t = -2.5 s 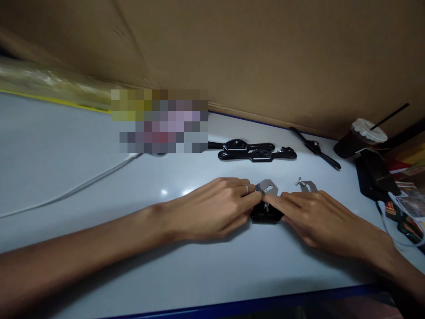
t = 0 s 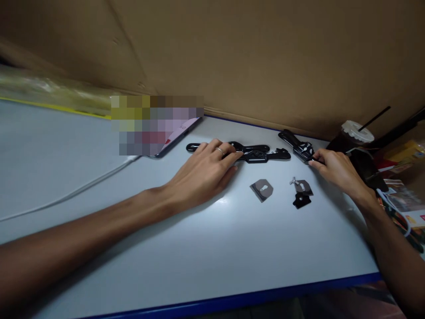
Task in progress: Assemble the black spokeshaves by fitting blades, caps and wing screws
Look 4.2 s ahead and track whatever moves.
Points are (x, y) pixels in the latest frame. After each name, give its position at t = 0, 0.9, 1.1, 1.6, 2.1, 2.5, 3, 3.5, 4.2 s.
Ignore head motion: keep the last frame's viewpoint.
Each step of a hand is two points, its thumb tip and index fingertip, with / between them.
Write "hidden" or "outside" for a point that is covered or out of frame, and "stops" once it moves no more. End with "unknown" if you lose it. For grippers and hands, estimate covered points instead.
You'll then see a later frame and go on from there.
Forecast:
black spokeshave body: (256, 157) (258, 165) (257, 172) (258, 173) (258, 173) (257, 173) (255, 178) (261, 199) (263, 199)
slotted steel blade: (262, 189) (263, 190) (263, 192) (268, 200) (274, 210) (295, 212) (302, 194) (307, 180) (307, 161)
left hand: (237, 166)/(243, 156) (231, 175)/(242, 169) (234, 177)/(241, 174) (242, 176)/(244, 177) (241, 176)/(252, 168) (239, 177)/(252, 168) (239, 180)/(244, 179) (242, 194)/(252, 197) (246, 196)/(255, 196)
right hand: (313, 161)/(313, 161) (269, 201)/(258, 184) (272, 201)/(263, 194) (272, 207)/(269, 198) (276, 218)/(276, 204) (294, 216)/(297, 219) (301, 193)/(303, 196) (307, 182)/(303, 185) (301, 155)/(307, 160)

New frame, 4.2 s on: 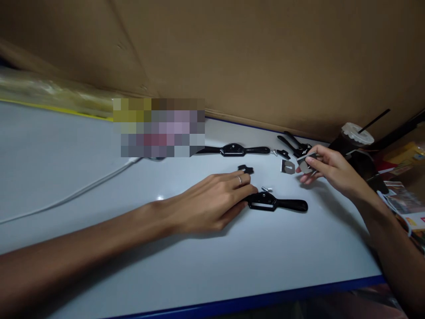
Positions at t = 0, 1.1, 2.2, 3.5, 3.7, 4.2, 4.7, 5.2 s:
black spokeshave body: (263, 202) (266, 202) (271, 201) (271, 215) stops
slotted steel blade: (307, 164) (295, 163) (271, 196) (271, 210) (271, 210) (271, 210) (271, 210) hidden
black blade cap: (300, 169) (300, 169) (300, 169) (270, 185) (271, 186) (279, 180) (272, 204) (270, 209)
left hand: (246, 199)/(256, 199) (248, 201)/(258, 198) (242, 201)/(252, 209) (254, 213)/(249, 215) stops
right hand: (301, 158)/(307, 163) (288, 170)/(295, 170) (276, 190)/(281, 200) (294, 186)/(274, 186) (285, 182)/(282, 181) (284, 183)/(287, 188) (278, 200)/(281, 206) (275, 185)/(274, 188)

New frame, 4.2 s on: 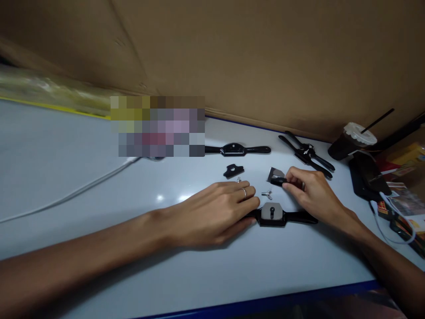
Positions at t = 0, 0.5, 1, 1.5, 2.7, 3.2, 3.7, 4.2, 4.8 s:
black blade cap: (280, 181) (273, 207) (271, 212) stops
silver wing screw: (267, 194) (267, 194) (267, 194) (267, 195) (285, 180) (274, 206) (270, 203) (274, 206) (271, 203)
right hand: (285, 184)/(288, 189) (279, 201)/(282, 208) (276, 187)/(275, 190) (270, 190)/(272, 196) (282, 180)/(276, 182) (274, 207)/(272, 215) (273, 203)/(274, 213) (270, 204)/(273, 208) (273, 200)/(277, 209)

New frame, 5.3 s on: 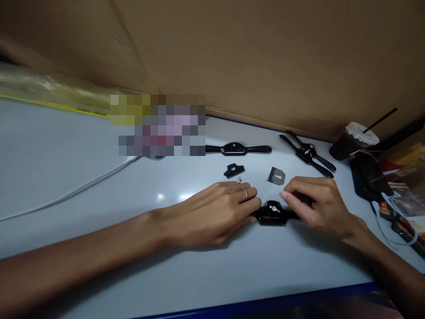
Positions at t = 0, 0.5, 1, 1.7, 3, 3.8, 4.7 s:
right hand: (281, 195)/(286, 208) (287, 207)/(284, 218) (287, 204)/(285, 216) (286, 211)/(286, 225) (285, 209)/(281, 220) (276, 209)/(273, 209) (274, 210)/(276, 210)

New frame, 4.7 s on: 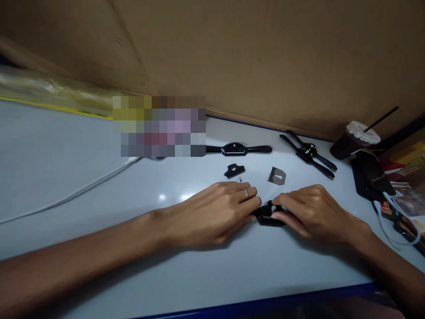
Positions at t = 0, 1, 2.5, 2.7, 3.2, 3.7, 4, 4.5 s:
silver wing screw: (273, 208) (264, 209) stops
left hand: (254, 211)/(249, 218) (258, 224)/(244, 217) (249, 222)/(242, 217) (251, 222)/(243, 215) stops
right hand: (275, 210)/(277, 210) (283, 219)/(284, 219) (282, 220)/(272, 212) (282, 219)/(273, 212) (282, 218)/(277, 216) (283, 219)/(274, 213) (284, 218)/(272, 210) (282, 218)/(276, 214)

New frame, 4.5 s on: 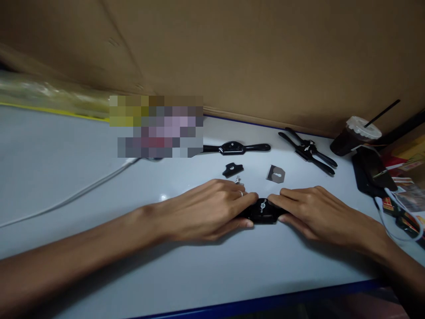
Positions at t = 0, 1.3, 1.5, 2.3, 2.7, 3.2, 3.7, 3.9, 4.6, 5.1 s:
black spokeshave body: (264, 212) (265, 219) (265, 219) (266, 220) (270, 215) (274, 203) (303, 164) (302, 163) (303, 165) (297, 162)
black spokeshave body: (232, 148) (232, 148) (232, 148) (232, 148) (232, 148) (232, 148) (232, 148) (232, 147) (249, 157) (271, 225)
black blade cap: (264, 208) (264, 215) (264, 215) (262, 215) (271, 212) (275, 202) (303, 162) (303, 162) hidden hidden
silver wing screw: (262, 206) (265, 210) (266, 212) (266, 212) (272, 214) (275, 205) (304, 163) (304, 161) hidden hidden
left hand: (252, 221)/(245, 212) (255, 224)/(251, 213) (256, 225)/(252, 214) (256, 223)/(250, 215) (260, 218)/(257, 209) (258, 204)/(261, 178) (228, 161)/(232, 141) (224, 158)/(231, 142) (238, 171)/(245, 157) (254, 228)/(265, 221)
right hand: (282, 216)/(276, 212) (268, 212)/(271, 212) (267, 215)/(274, 216) (270, 212)/(268, 215) (261, 226)/(271, 212) (268, 203)/(275, 205) (296, 167)/(303, 160) (297, 168)/(304, 167) (303, 160)/(302, 153) (277, 178)/(277, 169)

